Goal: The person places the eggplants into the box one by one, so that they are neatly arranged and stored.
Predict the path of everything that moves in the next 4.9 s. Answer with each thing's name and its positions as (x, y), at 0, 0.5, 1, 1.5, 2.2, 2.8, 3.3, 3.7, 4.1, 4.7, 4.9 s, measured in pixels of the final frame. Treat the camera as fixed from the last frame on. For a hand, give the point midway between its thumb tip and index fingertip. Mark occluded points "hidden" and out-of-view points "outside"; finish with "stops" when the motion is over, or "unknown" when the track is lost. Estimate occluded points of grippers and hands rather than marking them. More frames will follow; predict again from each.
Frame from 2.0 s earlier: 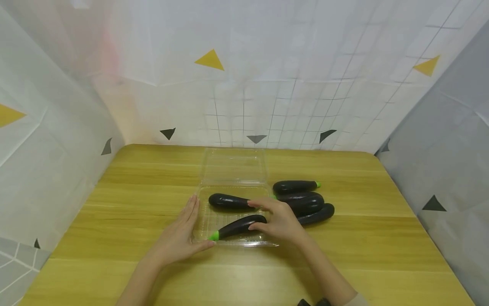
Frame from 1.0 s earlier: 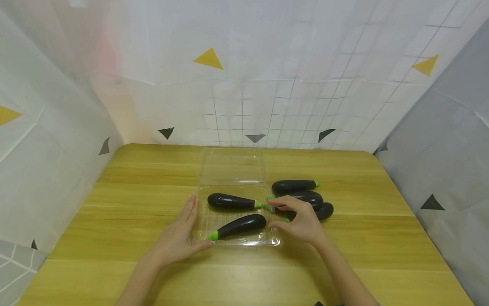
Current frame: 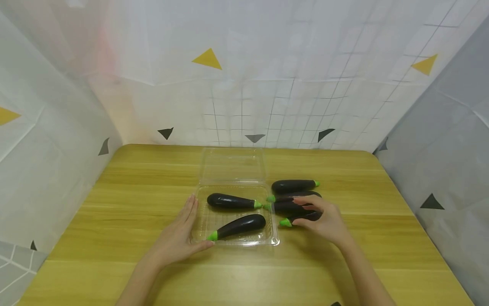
right hand: (299, 213) (308, 214) (311, 214) (316, 216) (318, 216) (317, 217) (318, 221) (318, 224) (319, 221) (318, 216) (315, 214)

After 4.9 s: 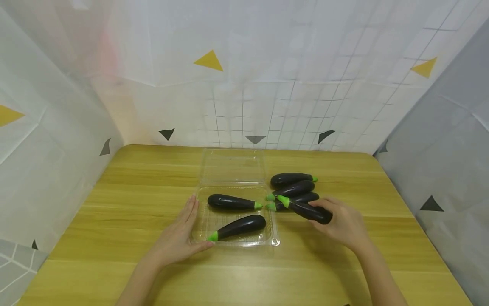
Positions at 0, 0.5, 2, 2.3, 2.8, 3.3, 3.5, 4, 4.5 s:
dark purple eggplant with green stem: (306, 211) (297, 207) (263, 203) (253, 203) (243, 203) (236, 205) (233, 205) (233, 206) (233, 209)
right hand: (315, 215) (306, 212) (273, 205) (264, 206) (254, 206) (247, 206) (244, 207) stops

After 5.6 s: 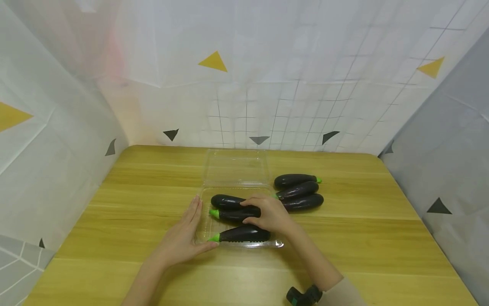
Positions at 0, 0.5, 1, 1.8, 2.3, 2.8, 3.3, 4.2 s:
right hand: (247, 213) (252, 213) (259, 213) (272, 210) (281, 207) (288, 206) (298, 204) (306, 199)

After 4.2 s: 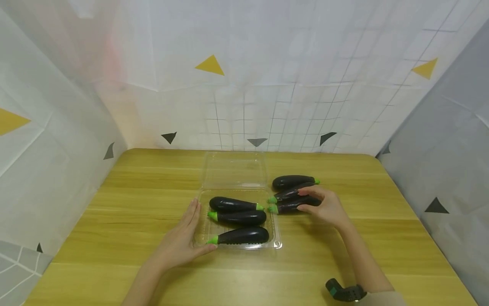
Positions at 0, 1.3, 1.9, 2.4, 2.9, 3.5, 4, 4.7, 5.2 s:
dark purple eggplant with green stem: (295, 206) (296, 206) (298, 210) (306, 209) (312, 203) (306, 198) (296, 197) (281, 198) (271, 199)
right hand: (304, 200) (305, 207) (309, 213) (316, 212) (323, 207) (316, 202) (306, 201) (290, 202) (281, 202)

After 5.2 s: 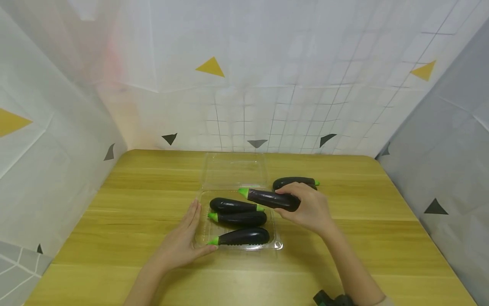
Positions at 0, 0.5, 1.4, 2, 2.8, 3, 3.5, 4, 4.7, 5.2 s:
dark purple eggplant with green stem: (271, 199) (258, 201) (236, 217) (235, 221) stops
right hand: (282, 203) (268, 204) (248, 218) (246, 221) (248, 222) (248, 223) (247, 224) (260, 213) (290, 202) (303, 196)

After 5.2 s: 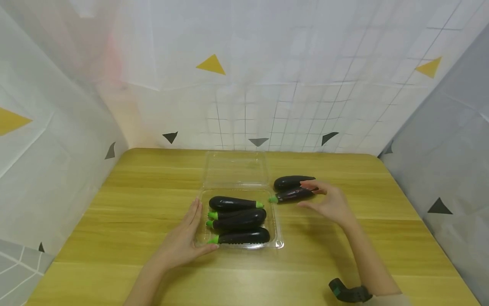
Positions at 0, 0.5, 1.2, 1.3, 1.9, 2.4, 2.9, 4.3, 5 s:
dark purple eggplant with green stem: (295, 196) (295, 196) (296, 194) (295, 193) (294, 195) (293, 197) (295, 201) (296, 193) (282, 189)
right hand: (305, 195) (309, 192) (306, 189) (306, 189) (305, 194) (305, 197) (308, 202) (307, 196) (292, 192)

